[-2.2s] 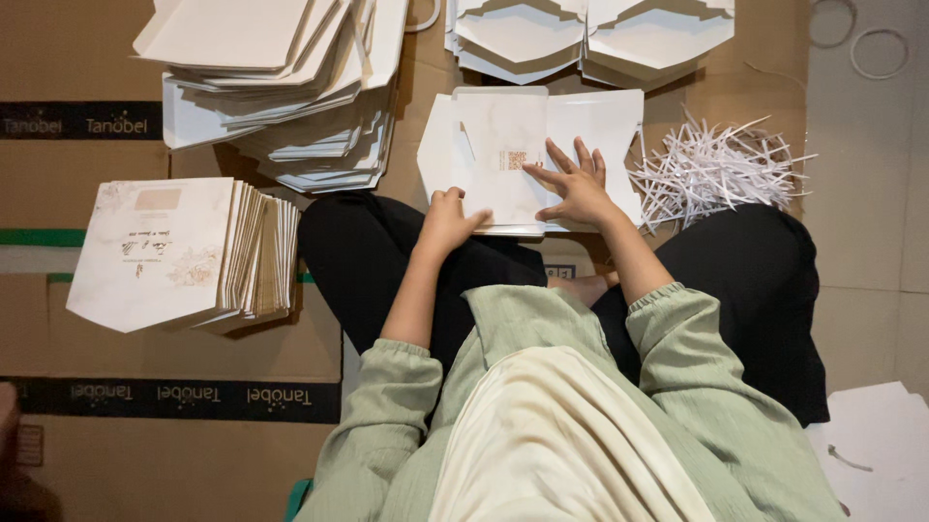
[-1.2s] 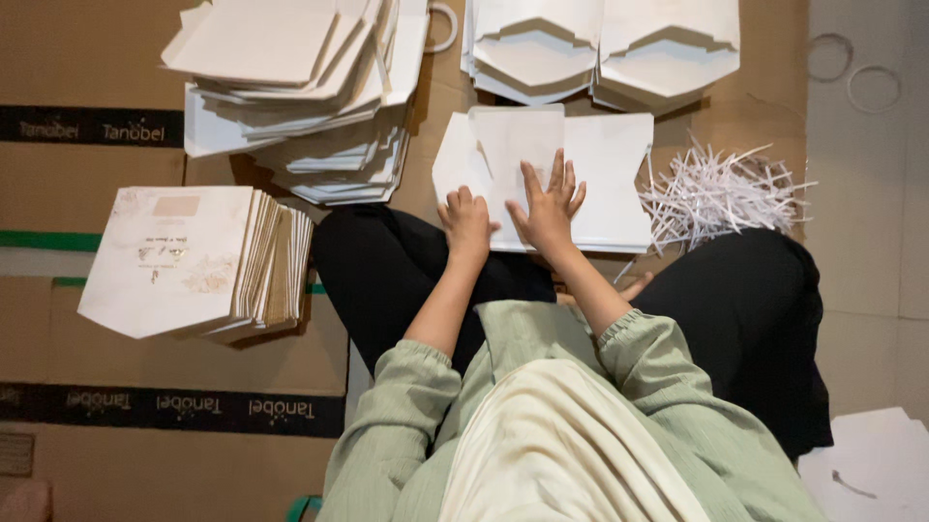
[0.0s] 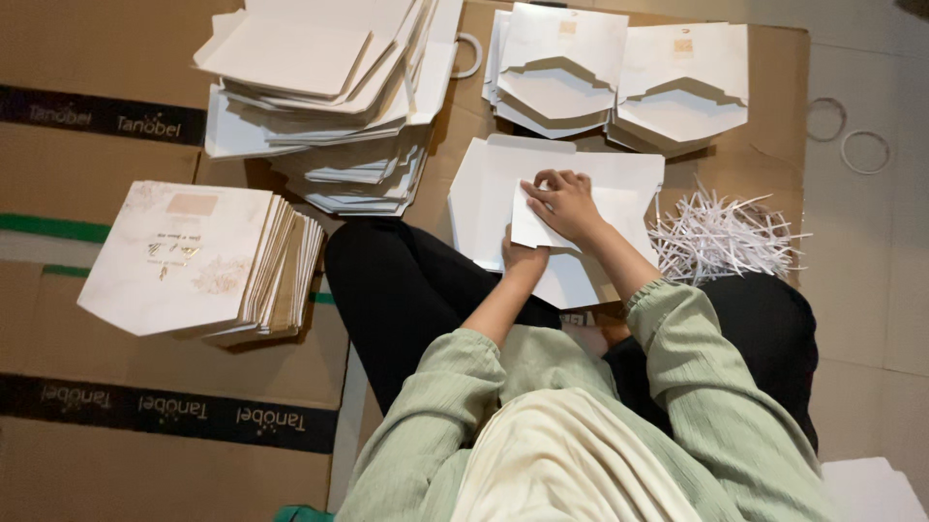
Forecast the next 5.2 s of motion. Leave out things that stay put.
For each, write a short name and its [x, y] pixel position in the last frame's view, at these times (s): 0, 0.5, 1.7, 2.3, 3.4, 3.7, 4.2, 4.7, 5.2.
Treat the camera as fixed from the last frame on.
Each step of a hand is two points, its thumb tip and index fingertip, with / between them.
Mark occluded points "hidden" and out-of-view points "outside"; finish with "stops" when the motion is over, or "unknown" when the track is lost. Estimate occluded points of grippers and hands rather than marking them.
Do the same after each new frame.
white card envelope: [563, 239] [558, 244] [580, 73] [556, 73] stops
white card envelope: [544, 167] [544, 167] [544, 167] [545, 208] [554, 221] [555, 228] [554, 224] stops
left hand: [545, 233]/[528, 224] [524, 280]/[508, 262] [509, 253]/[518, 242] [545, 288]/[555, 257] [553, 292]/[566, 265] [547, 295]/[562, 266] [545, 294]/[562, 266] [533, 293]/[557, 266] [528, 287]/[548, 260]
right hand: [528, 204]/[524, 190] [516, 227]/[516, 184] [585, 143]/[557, 118] [594, 162]/[588, 158] [599, 176]/[597, 167] [586, 279]/[588, 272] [577, 280]/[577, 278] stops

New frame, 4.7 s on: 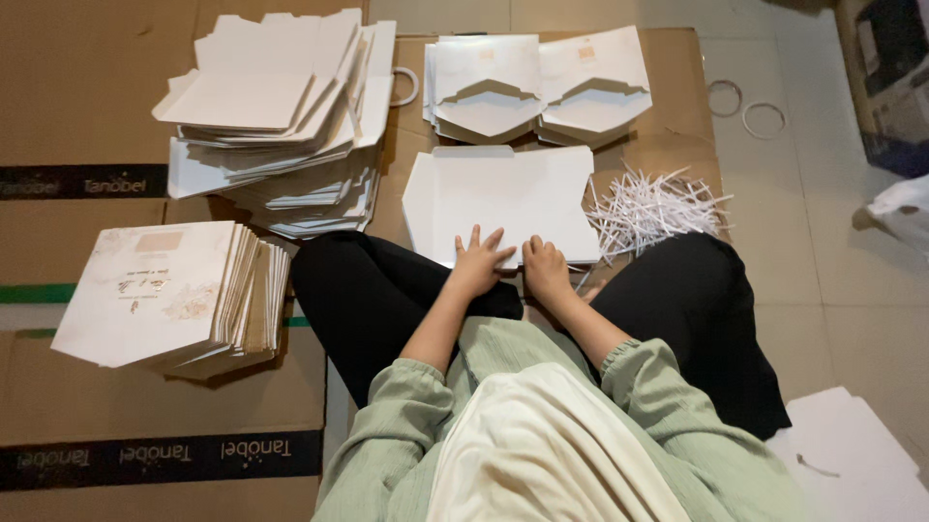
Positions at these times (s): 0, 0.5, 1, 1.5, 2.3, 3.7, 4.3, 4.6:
white card envelope: [501, 206] [501, 204] [501, 205] [501, 205] [477, 201] [478, 217] [507, 197] [522, 213]
left hand: [495, 279]/[513, 250] [491, 276]/[505, 247] [490, 275]/[504, 248] [491, 261]/[494, 256] [482, 249]/[480, 242] [492, 239]/[485, 239] [484, 216]/[465, 190] [488, 212]/[481, 210]
right hand: [533, 262]/[531, 254] [534, 266]/[530, 254] [538, 267]/[530, 258] [652, 182]/[648, 174] [512, 253]/[493, 196] [487, 209]/[473, 170] [482, 144]/[475, 131] [472, 184]/[467, 166]

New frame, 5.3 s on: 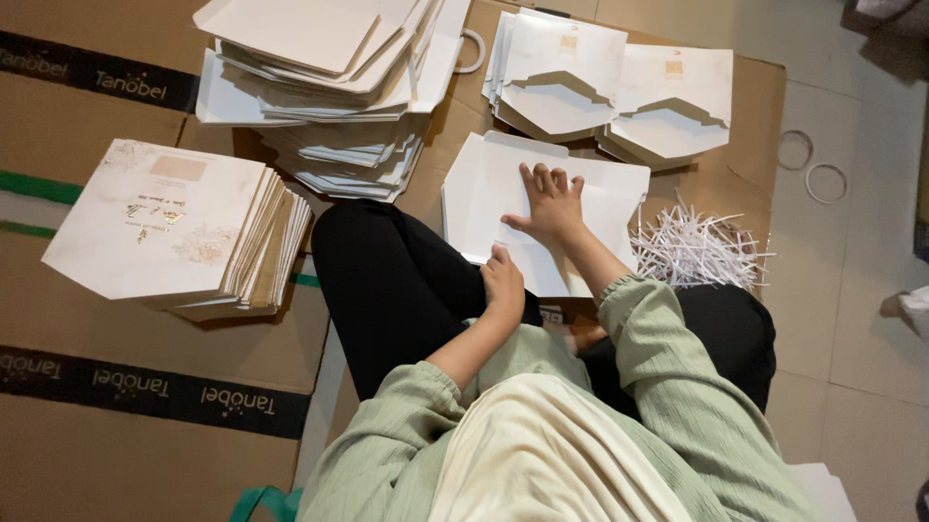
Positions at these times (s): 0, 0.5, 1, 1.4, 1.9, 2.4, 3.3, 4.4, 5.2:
white card envelope: [549, 235] [570, 236] [706, 106] [678, 109] stops
white card envelope: [493, 181] [493, 181] [493, 181] [493, 181] [562, 209] [558, 212] [558, 212] [565, 221] [564, 219]
left hand: [505, 269]/[499, 251] [508, 257]/[506, 248] [529, 250]/[539, 241] [542, 262]/[548, 251] [540, 286]/[557, 254] [538, 289]/[554, 259] [540, 289]/[555, 258] [541, 290]/[554, 261] [529, 269]/[528, 270]
right hand: [506, 221]/[524, 169] [534, 306]/[532, 258] [702, 179]/[689, 149] [664, 158]/[661, 121] [590, 173]/[586, 171] [588, 176]/[584, 161] [583, 177]/[581, 174] [569, 283]/[571, 281] [727, 242]/[729, 231]

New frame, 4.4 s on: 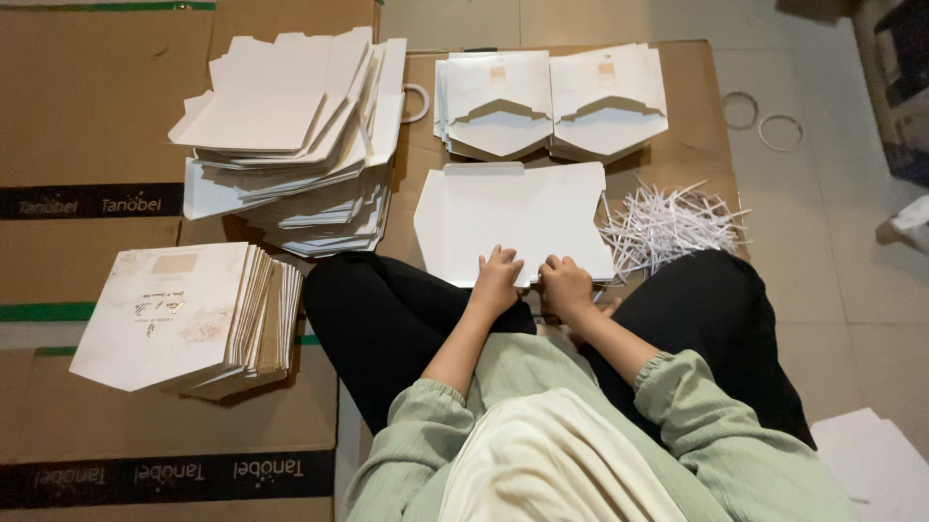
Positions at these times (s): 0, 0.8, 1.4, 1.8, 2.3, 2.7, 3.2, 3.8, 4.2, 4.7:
white card envelope: [512, 223] [514, 223] [503, 220] [487, 222] [486, 223] [485, 221] [496, 234] [516, 229] [523, 247] [517, 248]
left hand: [518, 294]/[524, 264] [505, 278]/[504, 279] [496, 277]/[513, 281] [468, 269]/[455, 244] [465, 267]/[455, 260] [467, 270]/[453, 255] [495, 248]/[487, 238] [493, 232]/[481, 195] [496, 245]/[485, 234] [472, 278]/[460, 261]
right hand: [544, 281]/[545, 279] [676, 207]/[674, 197] [568, 239]/[550, 221] [521, 276]/[504, 216] [508, 274]/[501, 221] [481, 272]/[494, 216] [514, 211]/[493, 191] [496, 175]/[492, 165] [480, 207]/[481, 186] [466, 225]/[472, 183]

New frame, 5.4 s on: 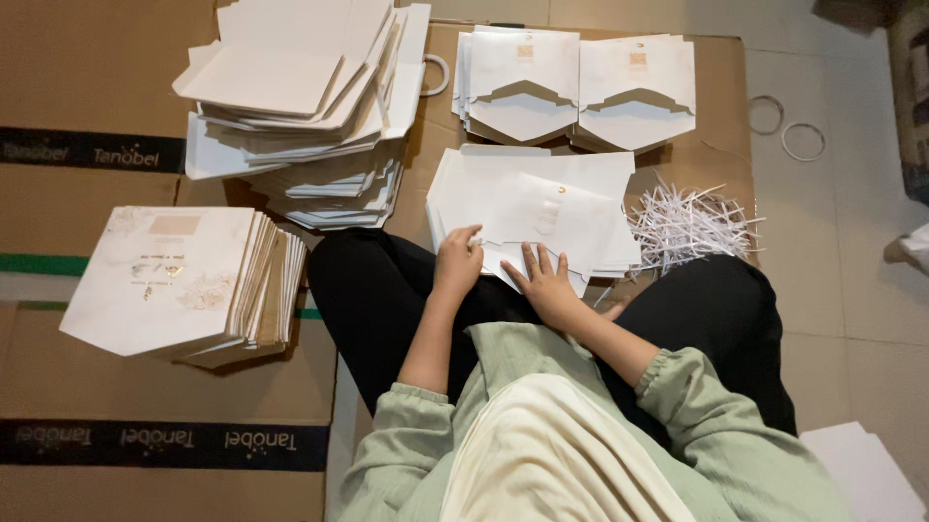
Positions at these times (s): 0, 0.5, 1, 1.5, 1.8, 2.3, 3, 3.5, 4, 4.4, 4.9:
white card envelope: [549, 236] [542, 72] [519, 79] stops
white card envelope: [479, 188] [479, 188] [522, 205] [525, 209] [526, 214] [531, 217] [532, 220] [531, 217] [528, 210] [518, 214] [501, 208]
left hand: [473, 249]/[481, 229] [497, 244]/[509, 232] [529, 276]/[535, 244] [533, 281]/[542, 246] [534, 285]/[542, 249] [535, 287]/[544, 254] [535, 291]/[543, 258] [528, 288]/[538, 256] [521, 265]/[532, 259] [507, 272]/[520, 270] [475, 262]/[464, 238]
right hand: [525, 293]/[503, 264] [547, 141]/[513, 119] [551, 147]/[551, 139] [564, 168]/[559, 163] [564, 177]/[559, 163] [570, 267]/[570, 260] [563, 296]/[560, 275] [693, 227]/[696, 221] [602, 234]/[603, 234] [564, 252]/[553, 201] [534, 269]/[521, 211]

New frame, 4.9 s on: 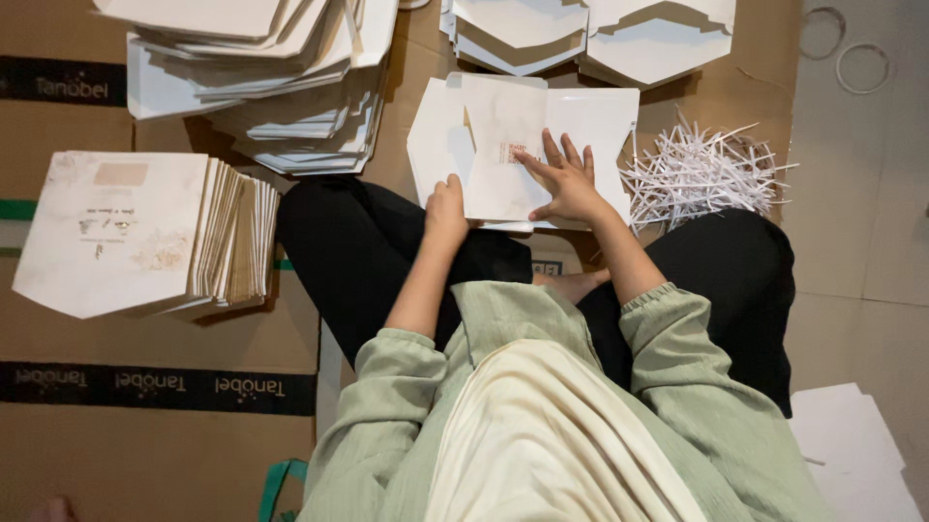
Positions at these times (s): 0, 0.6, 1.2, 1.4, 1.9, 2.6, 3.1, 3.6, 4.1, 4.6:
white card envelope: [496, 151] [492, 157] [485, 156] [497, 174] [515, 157] [537, 175] [518, 179] [543, 180] [608, 98] outside
left hand: [466, 212]/[454, 185] [470, 200]/[459, 190] [497, 218]/[486, 194] [504, 195]/[498, 189] [488, 182]/[469, 136] [511, 191]/[501, 182] [489, 225]/[479, 205] [497, 224]/[494, 211] [471, 199]/[478, 172] [510, 215]/[522, 198]
right hand: [530, 224]/[517, 156] [508, 221]/[505, 163] [480, 166]/[501, 114] [511, 145]/[511, 99] [511, 81]/[502, 64] [483, 142]/[475, 115] [467, 173]/[467, 112] [495, 232]/[500, 183] [630, 167]/[599, 136] [639, 71]/[624, 31]

